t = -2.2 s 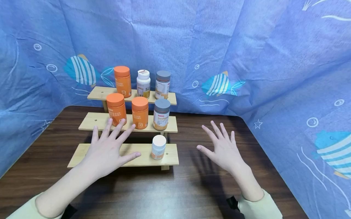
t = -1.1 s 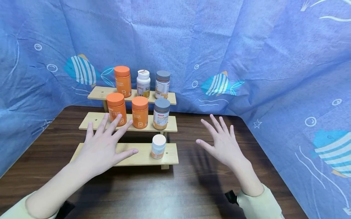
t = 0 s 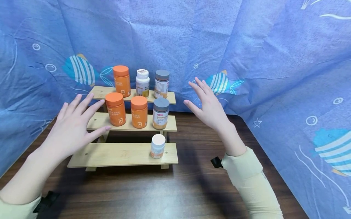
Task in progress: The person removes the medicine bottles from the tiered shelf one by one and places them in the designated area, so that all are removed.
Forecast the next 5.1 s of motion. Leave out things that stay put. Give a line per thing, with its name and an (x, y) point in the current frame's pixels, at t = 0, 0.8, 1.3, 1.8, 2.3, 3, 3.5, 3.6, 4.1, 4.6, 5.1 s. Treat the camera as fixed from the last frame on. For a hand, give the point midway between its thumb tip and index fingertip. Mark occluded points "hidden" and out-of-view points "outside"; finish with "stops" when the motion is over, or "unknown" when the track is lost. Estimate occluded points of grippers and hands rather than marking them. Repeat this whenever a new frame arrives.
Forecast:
gray-capped medicine bottle: (161, 85) (161, 85) (161, 85) (161, 84) (161, 84) (164, 84) (172, 84) (174, 84) (186, 87) (194, 93) (194, 102)
left hand: (105, 114) (90, 114) (88, 116) (89, 119) (91, 121) stops
right hand: (186, 92) (172, 78) (166, 76) (163, 75) (162, 75) (165, 75) (174, 74) (177, 74) (190, 77) (199, 84) (198, 95)

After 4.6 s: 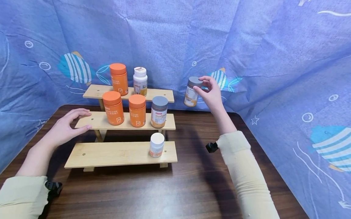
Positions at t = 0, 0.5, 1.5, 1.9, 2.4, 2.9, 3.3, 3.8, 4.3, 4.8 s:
gray-capped medicine bottle: (192, 92) (193, 101) (191, 111) (188, 113) stops
right hand: (197, 83) (197, 94) (195, 106) (192, 108) (191, 110) (192, 107) (193, 102) (194, 96) (191, 87) (183, 79)

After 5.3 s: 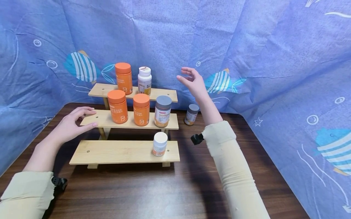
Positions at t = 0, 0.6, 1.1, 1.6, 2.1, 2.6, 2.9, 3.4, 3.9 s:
white medicine bottle with yellow label: (145, 81) (145, 81) (145, 81) (145, 81) (144, 81) (145, 81) (149, 81) (158, 78) (168, 77)
right hand: (179, 72) (164, 67) (151, 66) (145, 68) (142, 70) (142, 70) (146, 69) (157, 65) (168, 64)

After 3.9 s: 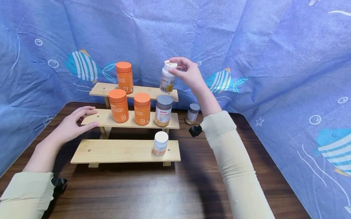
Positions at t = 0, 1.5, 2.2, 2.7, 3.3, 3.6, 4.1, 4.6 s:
white medicine bottle with yellow label: (168, 77) (200, 84) (210, 92) (214, 98) (213, 107) (212, 110) (207, 115) (205, 117)
right hand: (169, 64) (204, 72) (214, 82) (218, 90) (218, 99) (216, 103) (211, 108) (209, 110)

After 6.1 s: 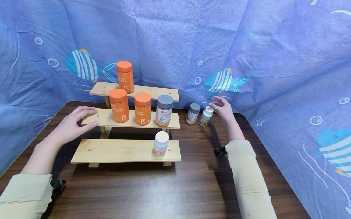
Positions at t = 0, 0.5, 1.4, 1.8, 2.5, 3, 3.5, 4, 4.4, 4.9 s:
right hand: (213, 100) (210, 94) (203, 78) (198, 70) (179, 60) (162, 58) (140, 61) (124, 67) (122, 70) (122, 70)

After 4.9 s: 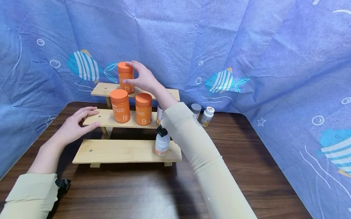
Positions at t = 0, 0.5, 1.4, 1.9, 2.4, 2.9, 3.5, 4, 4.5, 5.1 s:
orange medicine bottle: (126, 78) (127, 78) (127, 80) (127, 79) (130, 72) (139, 70) (158, 69) (173, 71) (189, 75) (204, 82)
right hand: (123, 70) (125, 70) (124, 69) (123, 66) (126, 61) (136, 59) (156, 59) (174, 61) (191, 66) (207, 74)

